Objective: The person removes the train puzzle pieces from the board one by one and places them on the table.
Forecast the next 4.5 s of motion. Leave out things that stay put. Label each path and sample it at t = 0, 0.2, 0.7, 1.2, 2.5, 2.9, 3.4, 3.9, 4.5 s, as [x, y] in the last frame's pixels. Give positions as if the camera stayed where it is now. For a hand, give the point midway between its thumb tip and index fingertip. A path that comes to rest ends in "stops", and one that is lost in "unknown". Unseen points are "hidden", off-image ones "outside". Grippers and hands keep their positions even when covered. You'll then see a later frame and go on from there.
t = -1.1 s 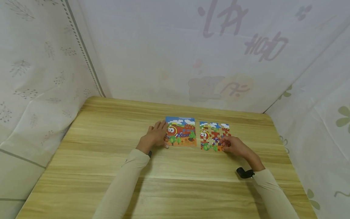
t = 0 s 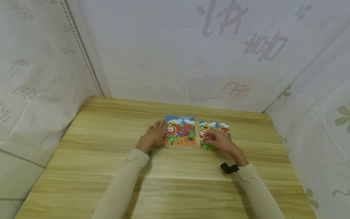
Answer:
puzzle piece with green tree and orange ground: [190, 138] [190, 138] [190, 138] [190, 138] [191, 137] [198, 135] [210, 139] [222, 141] [230, 145]
right hand: [201, 140] [197, 140] [187, 139] [186, 140] [189, 136] [197, 134] [210, 138] [222, 141] [230, 143]

